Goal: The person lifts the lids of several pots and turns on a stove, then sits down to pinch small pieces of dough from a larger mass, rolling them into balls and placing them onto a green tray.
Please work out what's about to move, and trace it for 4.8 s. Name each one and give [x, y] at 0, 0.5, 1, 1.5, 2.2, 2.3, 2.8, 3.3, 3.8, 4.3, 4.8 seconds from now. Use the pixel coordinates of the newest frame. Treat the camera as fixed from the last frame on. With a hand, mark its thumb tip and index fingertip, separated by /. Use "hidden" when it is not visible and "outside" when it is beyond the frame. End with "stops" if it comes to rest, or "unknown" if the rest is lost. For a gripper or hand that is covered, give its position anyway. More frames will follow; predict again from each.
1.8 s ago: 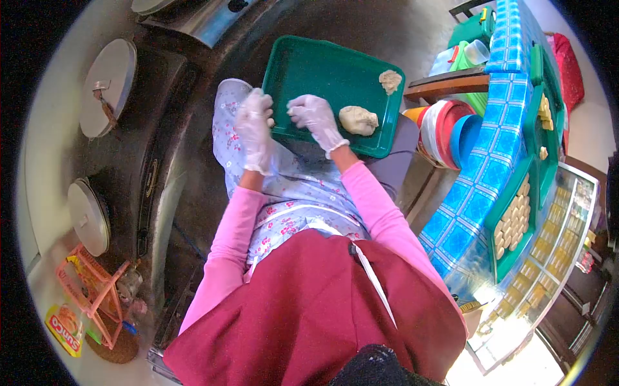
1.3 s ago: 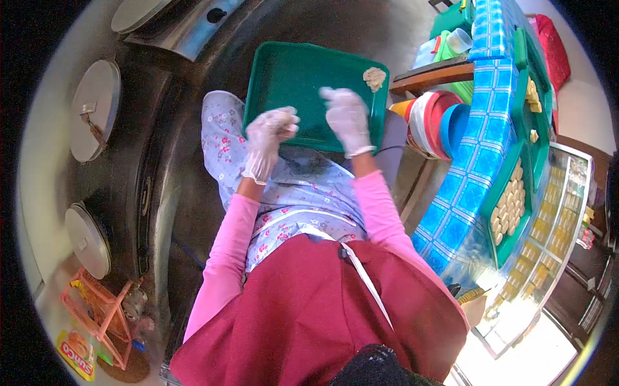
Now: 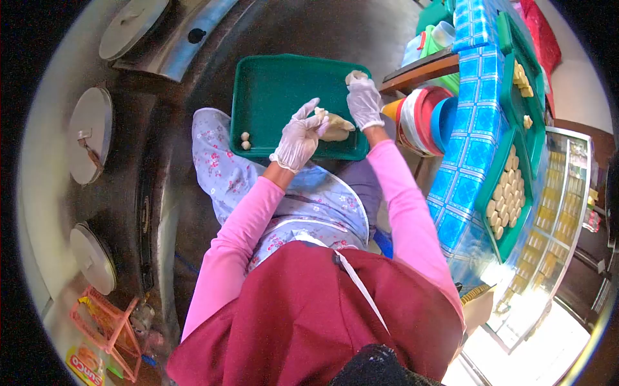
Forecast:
small dough ball: [320, 114] [307, 109] [319, 111] [317, 112] [313, 115] [313, 113] [317, 118] [328, 117] [323, 117] [316, 116] [248, 128]
left hand: [317, 113]/[319, 103] [308, 107]/[309, 100] [317, 113]/[318, 107] [312, 112]/[314, 103] [313, 111]/[313, 106] [312, 111]/[312, 105] [313, 117]/[316, 110] [316, 118]/[322, 109] [316, 116]/[320, 110] [306, 113]/[313, 117] [195, 123]/[201, 114]
right hand: [354, 85]/[353, 85] [330, 97]/[330, 96] [323, 110]/[323, 108] [324, 113]/[324, 110] [318, 117]/[318, 112] [319, 114]/[319, 111] [332, 126]/[336, 126] [342, 114]/[339, 112] [327, 115]/[326, 115] [319, 116]/[316, 110] [253, 123]/[249, 123]

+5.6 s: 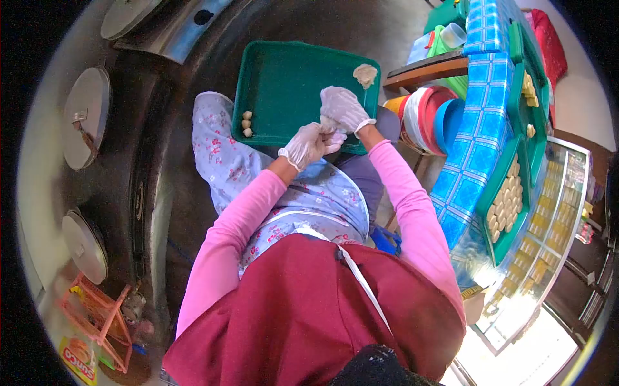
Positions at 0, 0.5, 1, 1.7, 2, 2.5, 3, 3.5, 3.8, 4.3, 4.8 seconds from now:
small dough ball: hidden hidden [332, 110] [319, 95] [326, 96] [318, 103] [341, 110] [338, 106] [331, 111] [331, 107] [329, 113]
left hand: [329, 126]/[336, 127] [335, 115]/[341, 112] [328, 106]/[332, 100] [316, 91]/[316, 85] [323, 96]/[323, 93] [319, 102]/[319, 98] [339, 109]/[338, 105] [337, 114]/[337, 104] [332, 115]/[331, 109] [327, 105]/[326, 96] [324, 109]/[328, 106]
right hand: [323, 108]/[328, 106] [341, 119]/[345, 123] [354, 100]/[354, 96] [347, 86]/[348, 86] [333, 100]/[333, 93] [346, 124]/[352, 126] [370, 114]/[366, 111] [342, 110]/[343, 109] [341, 113]/[342, 111] [341, 108]/[341, 107] [335, 114]/[334, 108]

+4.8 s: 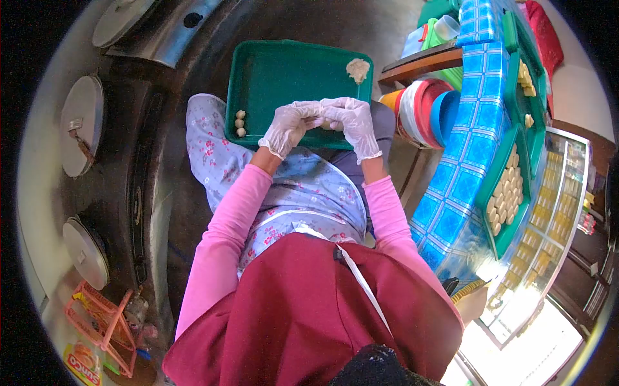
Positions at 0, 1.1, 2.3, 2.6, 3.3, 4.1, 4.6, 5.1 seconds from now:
small dough ball: [321, 109] [245, 105] [239, 107] stops
small dough ball: hidden hidden hidden hidden [328, 103] [324, 97] [325, 102] [341, 109]
left hand: [316, 105]/[320, 103] [185, 109]/[179, 98] [329, 120]/[340, 125] [338, 114]/[347, 113] [320, 98]/[325, 94] [323, 100]/[323, 95] [324, 103]/[324, 100] [337, 109]/[339, 103]
right hand: [327, 110]/[326, 104] [246, 104]/[246, 104] [331, 109]/[333, 106] [342, 120]/[346, 123] [361, 79]/[362, 75] [328, 103]/[328, 99] [342, 124]/[349, 125] [359, 109]/[355, 107]

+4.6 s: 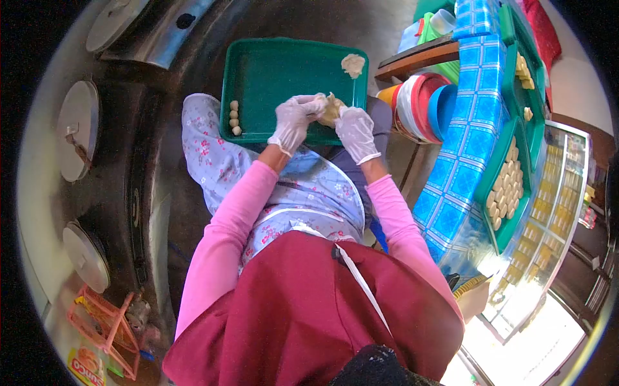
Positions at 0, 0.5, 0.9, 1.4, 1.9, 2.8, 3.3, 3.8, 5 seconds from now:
small dough ball: [320, 98] [336, 105] [329, 99] [323, 101] [320, 103] [246, 92] [236, 96] stops
left hand: [319, 100]/[319, 97] [332, 106]/[334, 99] [326, 108]/[327, 102] [319, 110]/[319, 105] [308, 99]/[312, 96] [188, 100]/[182, 95] [164, 126]/[158, 121] [171, 118]/[167, 112] [334, 103]/[339, 102]
right hand: [338, 120]/[344, 122] [354, 104]/[350, 102] [334, 103]/[333, 102] [329, 105]/[334, 105] [329, 101]/[327, 99] [252, 86]/[246, 84] [245, 120]/[244, 110] [235, 115]/[231, 106] [347, 117]/[344, 119]

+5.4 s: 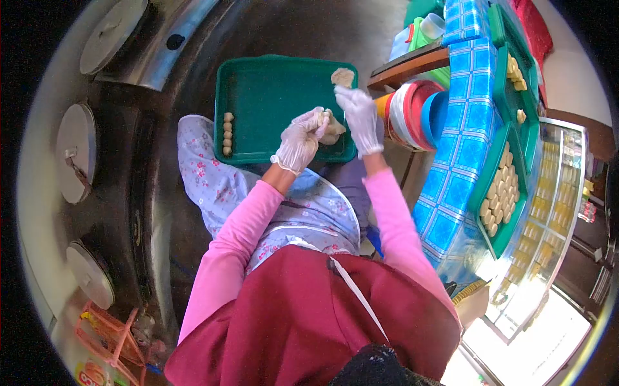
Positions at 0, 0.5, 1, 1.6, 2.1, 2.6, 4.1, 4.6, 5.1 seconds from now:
small dough ball: [324, 116] [302, 107] [310, 105] [320, 113] [321, 112] [313, 115] [283, 109] [237, 105] [232, 106]
left hand: [314, 113]/[319, 108] [299, 105]/[298, 97] [307, 109]/[308, 103] [321, 115]/[322, 111] [318, 115]/[320, 107] [315, 120]/[314, 113] [278, 112]/[269, 102] [185, 118]/[182, 113] [222, 118]/[227, 111]
right hand: [340, 101]/[339, 91] [338, 89]/[340, 84] [315, 114]/[315, 109] [332, 117]/[334, 113] [333, 116]/[329, 114] [322, 115]/[322, 107] [291, 110]/[288, 104] [239, 103]/[236, 103] [298, 89]/[289, 84]

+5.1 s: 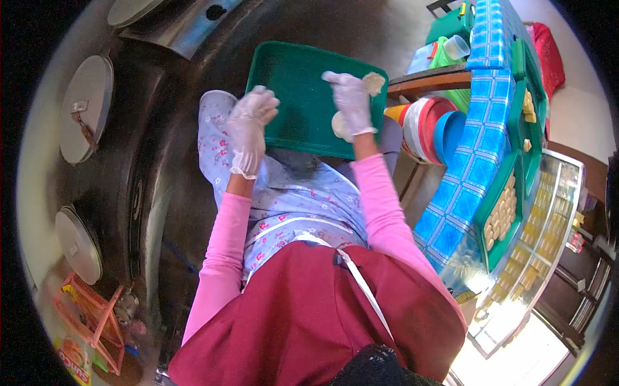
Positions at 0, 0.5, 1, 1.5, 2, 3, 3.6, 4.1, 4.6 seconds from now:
small piece of dough: hidden hidden hidden hidden hidden [336, 97] [342, 100] [337, 106] [347, 118]
left hand: [261, 97]/[264, 92] [355, 121]/[364, 121] [356, 125]/[362, 124] [253, 103]/[262, 95] [292, 104]/[299, 100] [332, 97]/[334, 89] [337, 99]/[335, 94] [335, 106]/[334, 102] [347, 117]/[344, 114]
right hand: [335, 85]/[327, 79] [361, 122]/[362, 122] [386, 116]/[375, 110] [304, 111]/[304, 110] [350, 75]/[348, 75] [377, 80]/[377, 80] [346, 106]/[346, 101] [360, 134]/[364, 136] [355, 133]/[358, 133]

